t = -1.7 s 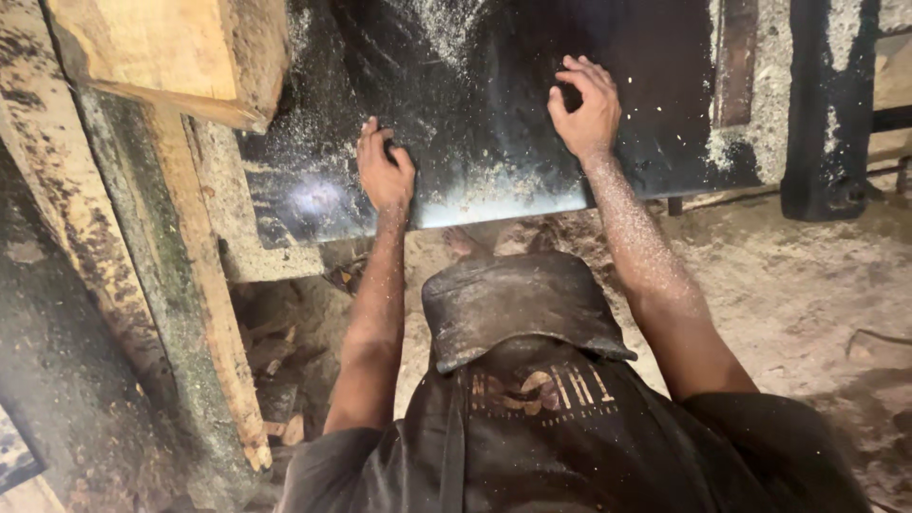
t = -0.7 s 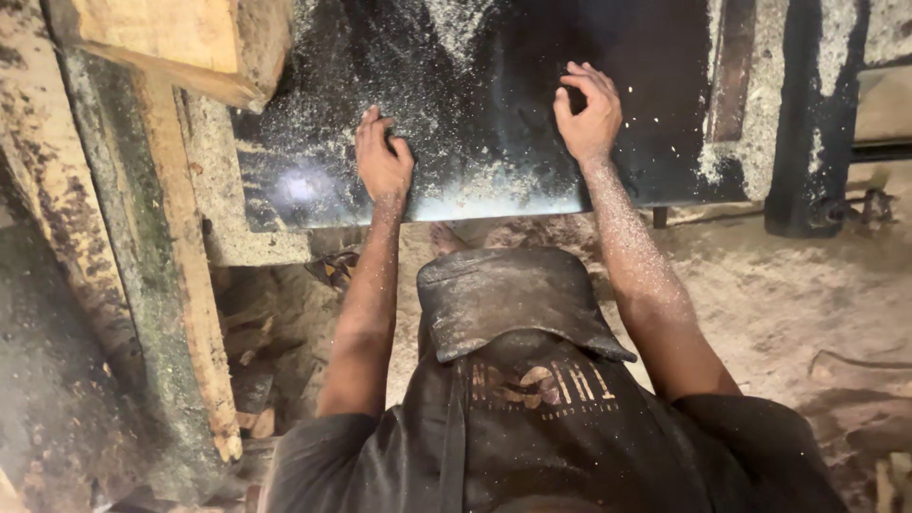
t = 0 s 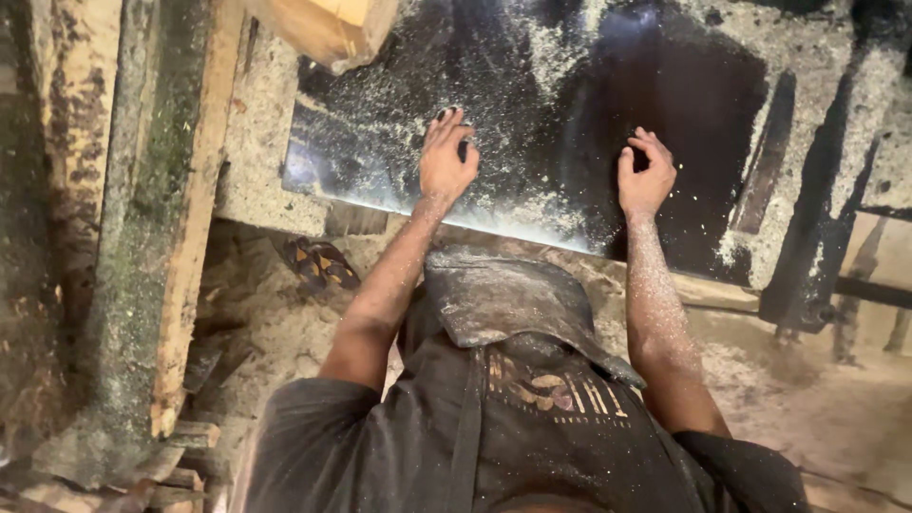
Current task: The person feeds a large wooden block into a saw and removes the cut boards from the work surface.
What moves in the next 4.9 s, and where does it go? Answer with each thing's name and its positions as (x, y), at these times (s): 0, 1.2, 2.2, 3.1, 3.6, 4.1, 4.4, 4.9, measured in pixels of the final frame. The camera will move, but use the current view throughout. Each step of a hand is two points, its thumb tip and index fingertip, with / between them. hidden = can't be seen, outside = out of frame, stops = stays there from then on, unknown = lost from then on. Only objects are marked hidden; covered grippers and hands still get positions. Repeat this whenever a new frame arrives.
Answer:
left hand: (469, 146)/(471, 132) (542, 227)/(557, 204) (468, 160)/(473, 154) stops
right hand: (628, 151)/(632, 142) (609, 168)/(615, 156) (612, 170)/(614, 162) (614, 169)/(616, 161) (612, 169)/(615, 159) (603, 175)/(608, 162) stops

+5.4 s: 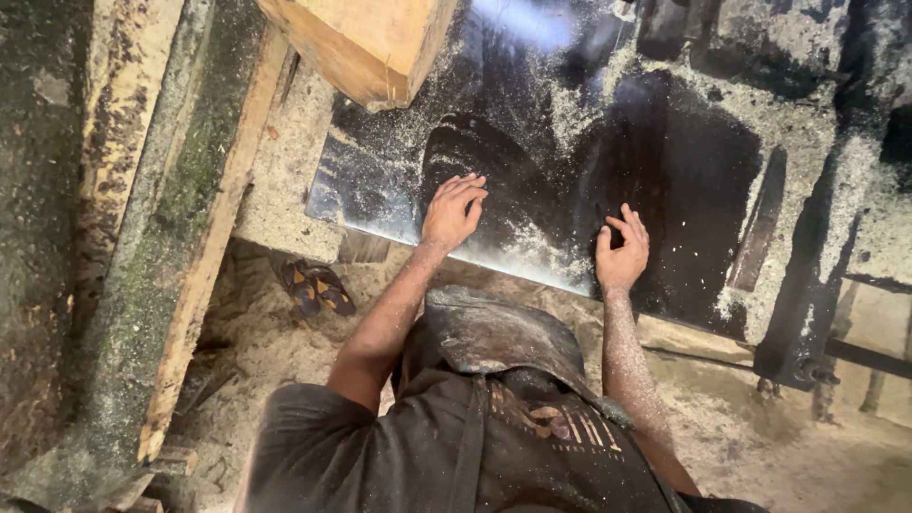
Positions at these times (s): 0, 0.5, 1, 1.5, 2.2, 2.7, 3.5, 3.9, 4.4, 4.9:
flat pale wooden board: hidden hidden outside outside outside outside (140, 7) hidden hidden hidden
left hand: (477, 199)/(483, 194) (479, 199)/(484, 194) (480, 212)/(483, 207) (486, 209)/(489, 204) (443, 177)/(449, 174) outside (94, 47)/(108, 71) outside (470, 200)/(475, 179) (468, 195)/(469, 174)
right hand: (606, 229)/(609, 219) (607, 230)/(608, 221) (603, 243)/(607, 235) (612, 240)/(614, 231) (611, 236)/(612, 229) (616, 237)/(618, 231) (637, 241)/(640, 235) (640, 239)/(643, 232) (655, 224)/(657, 221) (647, 218)/(649, 211)

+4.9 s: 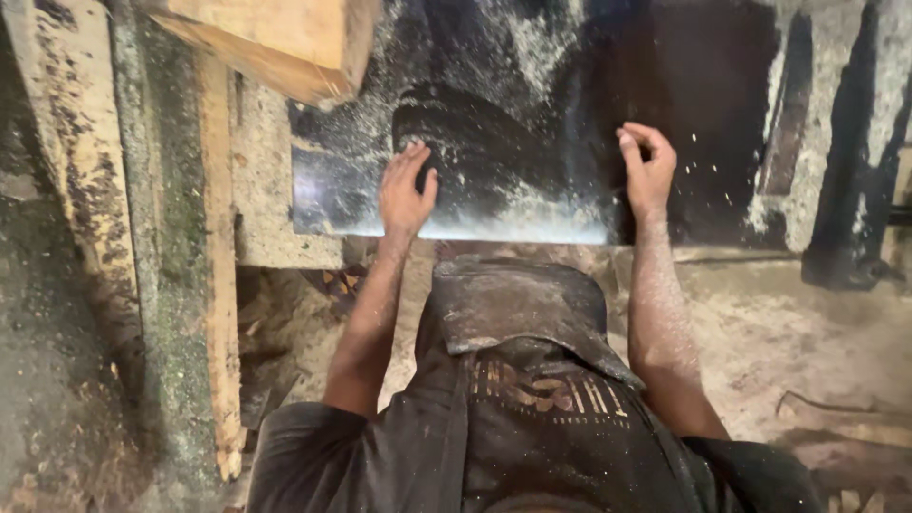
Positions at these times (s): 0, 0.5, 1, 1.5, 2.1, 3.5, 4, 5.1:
narrow sawn wooden strip: hidden hidden hidden hidden hidden outside (575, 51) (572, 182)
left hand: (431, 171)/(426, 149) (420, 149)/(412, 129) (421, 147)/(413, 128) (422, 150)/(415, 137) (424, 144)/(419, 131) outside (575, 78)/(526, 24) (452, 138)/(420, 106)
right hand: (628, 137)/(630, 128) (610, 149)/(612, 144) (600, 140)/(603, 135) (589, 127)/(590, 128) (593, 112)/(597, 117) (621, 3)/outside (571, 68)/(611, 37) (612, 234)/(582, 242)

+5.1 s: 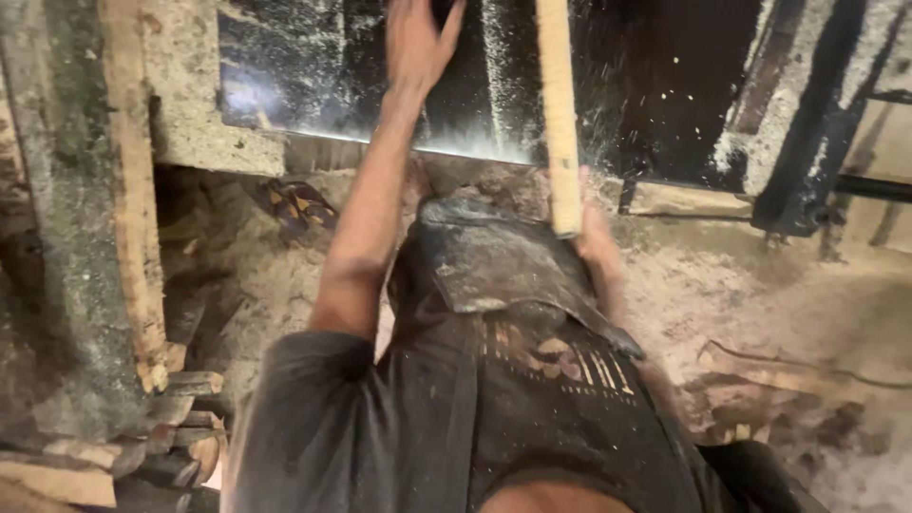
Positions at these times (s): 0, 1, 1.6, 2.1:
left hand: (447, 29)/outside (413, 82)/(410, 67) (402, 79)/(401, 68) (398, 77)/(399, 67)
right hand: (585, 176)/(553, 179) outside (647, 169)/(654, 155) (642, 151)/(651, 141)

